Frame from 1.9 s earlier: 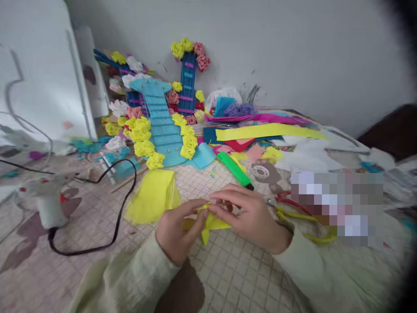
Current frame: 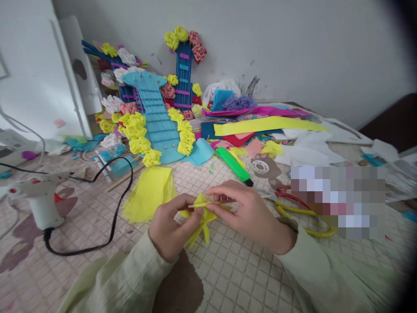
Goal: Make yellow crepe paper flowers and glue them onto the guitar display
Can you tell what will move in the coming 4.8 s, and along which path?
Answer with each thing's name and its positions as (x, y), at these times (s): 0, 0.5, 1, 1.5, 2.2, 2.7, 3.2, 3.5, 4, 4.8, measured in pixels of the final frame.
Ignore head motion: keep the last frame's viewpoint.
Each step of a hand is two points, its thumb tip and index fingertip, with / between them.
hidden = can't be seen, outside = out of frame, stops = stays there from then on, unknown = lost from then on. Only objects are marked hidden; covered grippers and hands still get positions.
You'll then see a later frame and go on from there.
white hot glue gun: (40, 190) (40, 190) (40, 190) (40, 190) (40, 190) (40, 190) (20, 193) (94, 241) (178, 270) (177, 265)
yellow crepe paper flower with loose petals: (202, 217) (198, 208) (197, 207) (196, 205) (197, 202) (200, 203) (198, 208) (197, 211) (199, 206) (199, 204)
left hand: (203, 208)/(204, 210) (207, 211)/(203, 208) (202, 213)/(199, 212) (202, 206)/(200, 208) (201, 206)/(199, 202) (23, 240)/(3, 253) (44, 207)/(49, 203) (89, 278)/(98, 248) (158, 296)/(162, 277) (159, 294)/(162, 276)
right hand: (208, 207)/(206, 196) (210, 208)/(206, 206) (207, 213)/(209, 211) (208, 211)/(206, 209) (209, 204)/(204, 206) (210, 200)/(206, 201) (210, 203)/(205, 202) (209, 206)/(204, 207) stops

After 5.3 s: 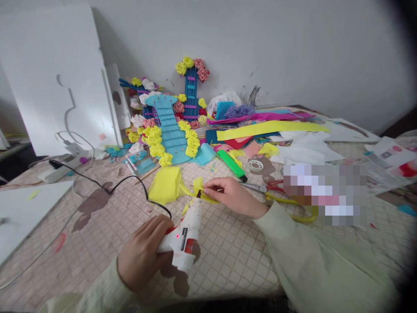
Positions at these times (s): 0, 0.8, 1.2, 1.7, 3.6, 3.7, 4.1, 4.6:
white hot glue gun: (185, 236) (182, 234) (184, 235) (182, 235) (92, 184) stops

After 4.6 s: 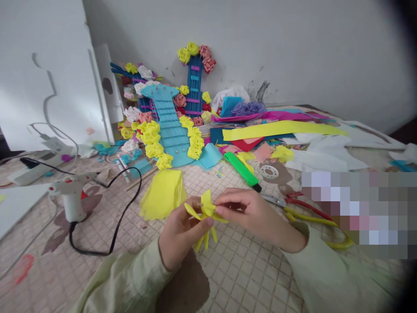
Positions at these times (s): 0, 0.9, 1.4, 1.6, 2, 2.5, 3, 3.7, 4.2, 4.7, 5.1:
yellow crepe paper flower with loose petals: (207, 210) (207, 215) (204, 215) (194, 206) (215, 228) (214, 218) (211, 222) (210, 230) (211, 229) (211, 229) (213, 232)
thin wooden stick: hidden (216, 209) (217, 209) (222, 201) (236, 205) (228, 202) (233, 194) (214, 210) (219, 210) stops
left hand: (215, 219)/(209, 215) (213, 224)/(211, 211) (209, 214)/(207, 213) (195, 203)/(193, 204) (211, 229)/(211, 227) (216, 220)/(207, 224) (212, 215)/(217, 220) (212, 211)/(218, 212) (212, 217)/(215, 211) (209, 216)/(212, 215) (211, 220)/(215, 216)
right hand: (217, 210)/(211, 211) (217, 213)/(222, 218) (215, 213)/(212, 212) (222, 204)/(219, 200) (222, 214)/(214, 207) (219, 211)/(219, 209) (223, 204)/(216, 201) (220, 212)/(207, 214) (214, 215)/(208, 209) (214, 214)/(210, 211) (212, 215)/(211, 216)

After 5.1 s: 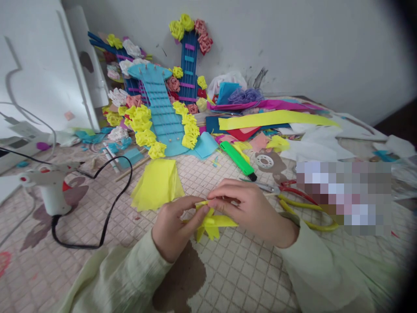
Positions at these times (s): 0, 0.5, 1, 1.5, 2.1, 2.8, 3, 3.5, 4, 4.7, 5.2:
white hot glue gun: (49, 182) (49, 182) (49, 182) (49, 182) (49, 182) (49, 182) (49, 182) hidden hidden (182, 241) (185, 242)
yellow crepe paper flower with loose petals: (210, 221) (211, 224) (209, 219) (205, 216) (204, 211) (207, 205) (209, 201) (207, 202) (207, 201) (213, 196) (214, 196)
left hand: (208, 209)/(212, 204) (212, 208)/(215, 208) (207, 203)/(212, 205) (204, 204)/(206, 205) (204, 205)/(206, 206) (202, 200)/(200, 194) (133, 205)/(136, 213) unknown
right hand: (210, 204)/(208, 204) (211, 202)/(208, 203) (213, 200)/(207, 205) (212, 203)/(207, 207) (213, 204)/(209, 205) (216, 195)/(212, 204) (218, 190)/(213, 198) (217, 192)/(212, 200) (218, 192)/(213, 198) (221, 189)/(215, 197) (221, 189)/(215, 197)

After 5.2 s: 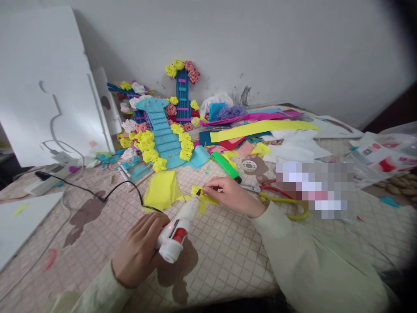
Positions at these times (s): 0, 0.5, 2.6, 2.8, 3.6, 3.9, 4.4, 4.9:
white hot glue gun: (179, 228) (179, 229) (88, 194) stops
left hand: (172, 239)/(172, 228) (171, 239)/(172, 230) (103, 200)/(96, 200) unknown

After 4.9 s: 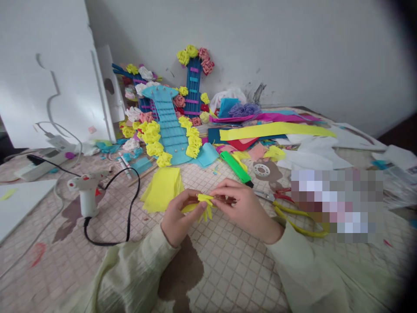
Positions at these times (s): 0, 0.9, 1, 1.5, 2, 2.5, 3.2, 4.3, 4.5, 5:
yellow crepe paper flower with loose petals: (205, 203) (199, 201) (199, 201) (203, 196) (200, 197) (195, 195) (207, 211) (208, 220) (211, 219) (208, 209)
thin wooden stick: (220, 198) (219, 199) (219, 199) (222, 194) (225, 189) (228, 185) (221, 201) (228, 219) (228, 220) (227, 210)
left hand: (206, 203)/(204, 200) (205, 204)/(203, 198) (204, 206)/(203, 198) (202, 207)/(202, 201) (199, 206)/(201, 201) (190, 188)/(189, 186) (208, 212)/(210, 202) (212, 230)/(209, 214) (214, 233)/(206, 217) (209, 218)/(208, 211)
right hand: (212, 199)/(207, 199) (215, 200)/(207, 198) (215, 200)/(207, 199) (213, 202)/(207, 202) (212, 203)/(205, 205) (219, 188)/(216, 182) (210, 206)/(211, 204) (210, 225)/(210, 216) (210, 227)/(216, 220) (209, 212)/(216, 209)

